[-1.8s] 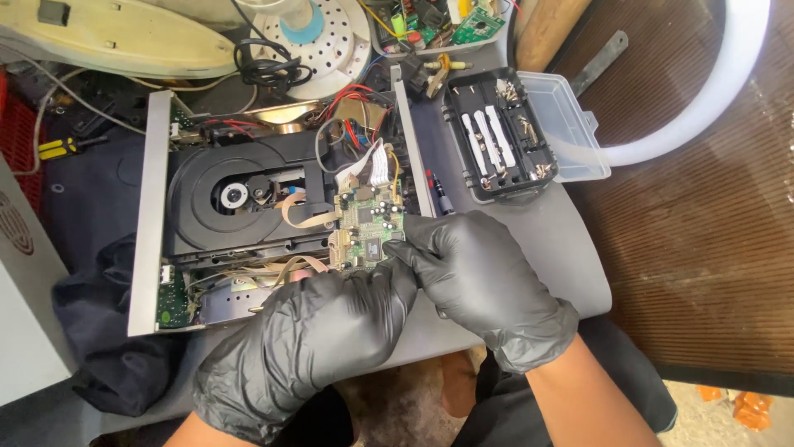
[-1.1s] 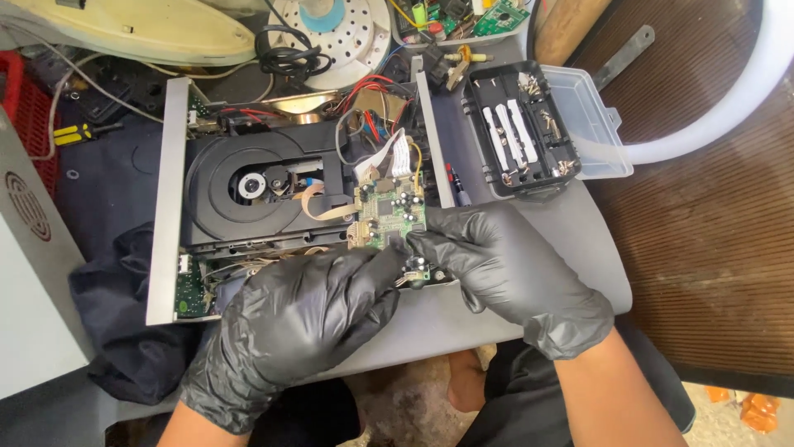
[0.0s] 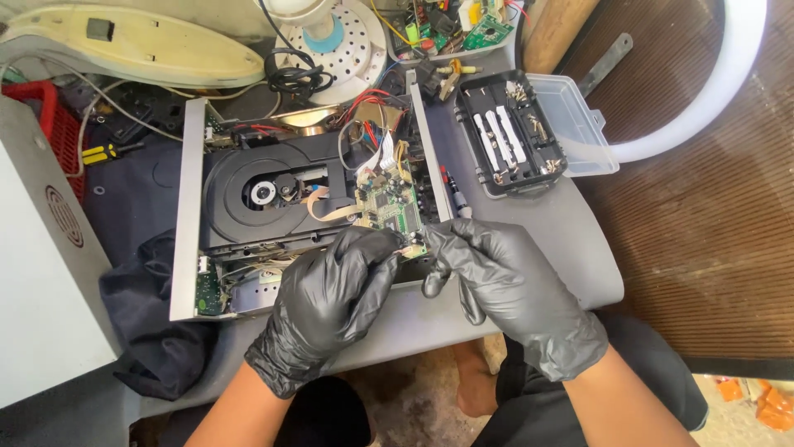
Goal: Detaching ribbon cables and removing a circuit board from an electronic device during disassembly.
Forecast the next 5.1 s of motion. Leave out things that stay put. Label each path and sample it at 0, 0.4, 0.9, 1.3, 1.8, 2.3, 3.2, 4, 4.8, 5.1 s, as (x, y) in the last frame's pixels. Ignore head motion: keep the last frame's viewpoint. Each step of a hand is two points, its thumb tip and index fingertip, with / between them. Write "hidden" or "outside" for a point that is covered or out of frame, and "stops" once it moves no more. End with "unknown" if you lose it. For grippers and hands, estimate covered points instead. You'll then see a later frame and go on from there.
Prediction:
green circuit board: (391, 216) (396, 209) (390, 209) (394, 209) (394, 206) (390, 202) (391, 202) (390, 208) (394, 200) (390, 206)
left hand: (385, 257)/(391, 237) (389, 258)/(396, 241) (391, 264)/(384, 235) (374, 279)/(371, 233) (336, 274)/(364, 223) (299, 257)/(366, 223) (419, 264)/(409, 218) (383, 239)/(379, 214) (409, 261)/(407, 236) (396, 263)/(403, 249)
right hand: (439, 237)/(419, 246) (426, 263)/(419, 246) (428, 258)/(414, 248) (428, 255)/(425, 249) (421, 249)/(426, 274) (428, 253)/(434, 283) (437, 252)/(443, 289) (432, 252)/(438, 290) (430, 250)/(438, 290) (433, 212)/(445, 272)

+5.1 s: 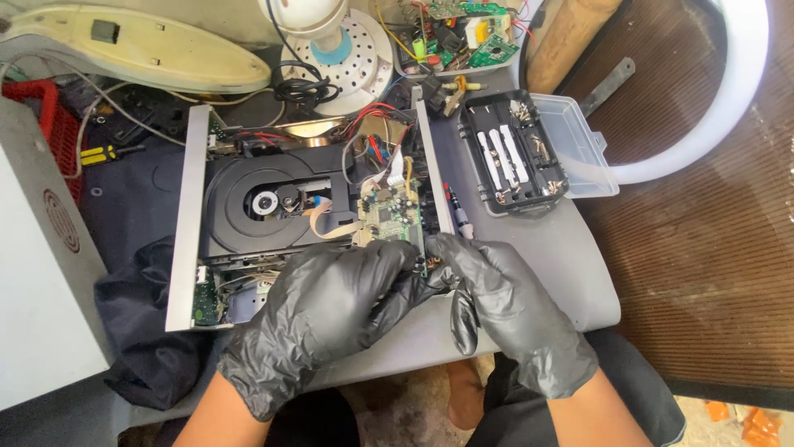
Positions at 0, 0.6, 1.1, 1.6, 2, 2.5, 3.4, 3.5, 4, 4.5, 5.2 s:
left hand: (394, 283)/(402, 270) (412, 290)/(401, 288) (423, 292)/(416, 286) (423, 286)/(422, 277) (420, 294)/(422, 282) (423, 300)/(430, 285) (417, 301)/(433, 280) (416, 301)/(434, 279) (393, 311)/(415, 287) (399, 295)/(412, 271) (400, 304)/(404, 285)
right hand: (434, 236)/(443, 295) (399, 246)/(405, 277) (411, 257)/(418, 283) (423, 260)/(418, 286) (425, 263)/(412, 275) (423, 257)/(411, 269) (421, 259)/(415, 273) (418, 258)/(411, 274) (417, 252)/(430, 286) (417, 262)/(434, 289) (415, 259)/(422, 288)

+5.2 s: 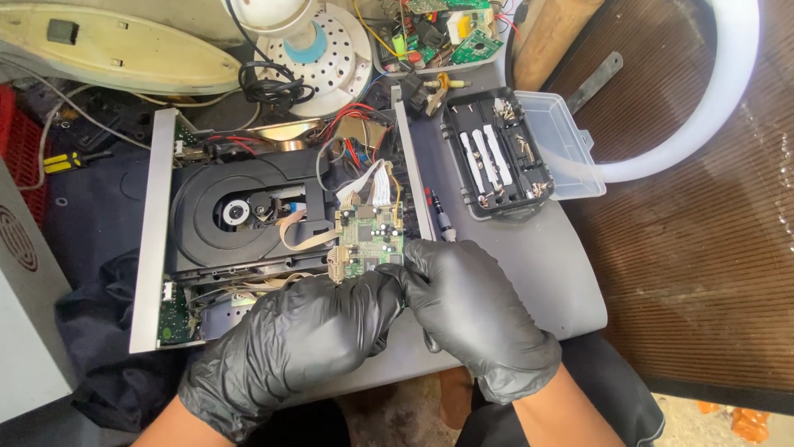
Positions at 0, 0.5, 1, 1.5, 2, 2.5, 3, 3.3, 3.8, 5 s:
green circuit board: (371, 251) (370, 249) (377, 250) (383, 244) (386, 249) (392, 258) (387, 252) (398, 261) (412, 253) (399, 253)
flat beige ribbon cable with blue tips: (292, 246) (292, 246) (292, 246) (292, 246) (301, 230) (322, 229) (333, 234) (328, 237) (322, 238) (276, 192)
beige multi-wire cable with plug: (301, 276) (312, 280) (324, 284) (328, 322) stops
left hand: (382, 317)/(386, 297) (362, 299)/(369, 290) (352, 329)/(350, 301) (317, 283)/(305, 263) (304, 275)/(258, 238) (314, 277)/(304, 233) (326, 285)/(315, 231) (317, 279)/(303, 238) (291, 263)/(303, 231) (274, 254)/(292, 212)
right hand: (396, 269)/(403, 301) (398, 279)/(403, 299) (391, 258)/(373, 255) (411, 239)/(408, 258) (417, 240)/(413, 253) (410, 263)/(397, 256) (413, 258)/(408, 254) (415, 252)/(407, 255) (431, 239)/(422, 220) (421, 246)/(416, 239)

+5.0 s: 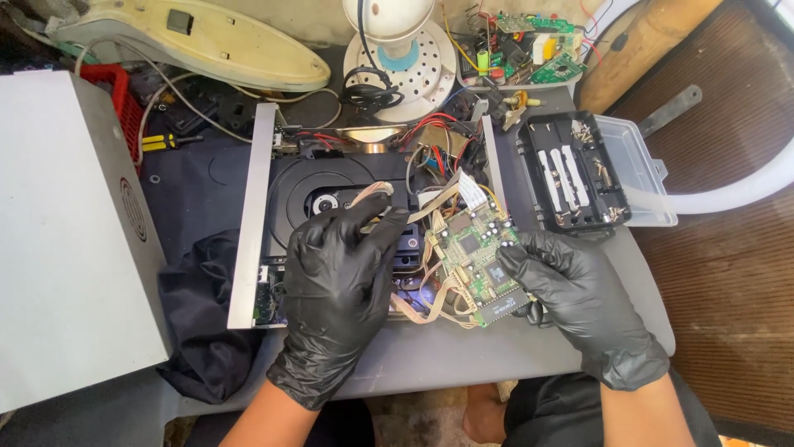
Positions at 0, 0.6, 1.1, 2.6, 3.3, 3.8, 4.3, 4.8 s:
green circuit board: (481, 261) (499, 271) (504, 280) (484, 280) (468, 269) (467, 256) (469, 253) (480, 259)
flat beige ribbon cable with blue tips: (376, 190) (390, 196) (394, 209) (436, 240) (418, 233) (410, 228) (398, 246) (428, 247)
left hand: (377, 250)/(404, 212) (409, 240)/(440, 205) (410, 260)/(432, 223) (424, 251)/(452, 213) (408, 235)/(430, 221) (403, 227)/(425, 206) (400, 242)/(409, 238) (435, 235)/(411, 262)
right hand: (506, 257)/(498, 249) (536, 268)/(519, 250) (532, 276)/(515, 265) (508, 271)/(489, 263) (491, 267)/(476, 267) (453, 242)/(474, 271) (455, 246)/(444, 217) (454, 240)/(451, 215)

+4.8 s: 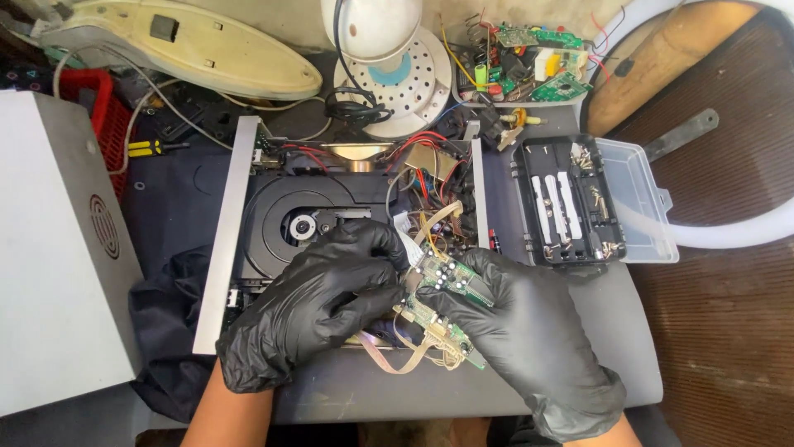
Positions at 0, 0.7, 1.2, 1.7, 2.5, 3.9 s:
green circuit board: (449, 307) (446, 305) (460, 304) (456, 289) (448, 268) (456, 271)
flat beige ribbon cable with blue tips: (402, 283) (394, 272) (357, 279) hidden hidden hidden
left hand: (398, 284)/(375, 306) (375, 262)/(382, 279) (387, 282)/(373, 292) (362, 258)/(368, 264) (340, 241)/(378, 272) (387, 317)/(375, 295)
right hand: (421, 286)/(425, 255) (418, 286)/(424, 261) (444, 284)/(433, 244) (452, 281)/(442, 259) (470, 260)/(452, 245) (480, 264)/(467, 256)

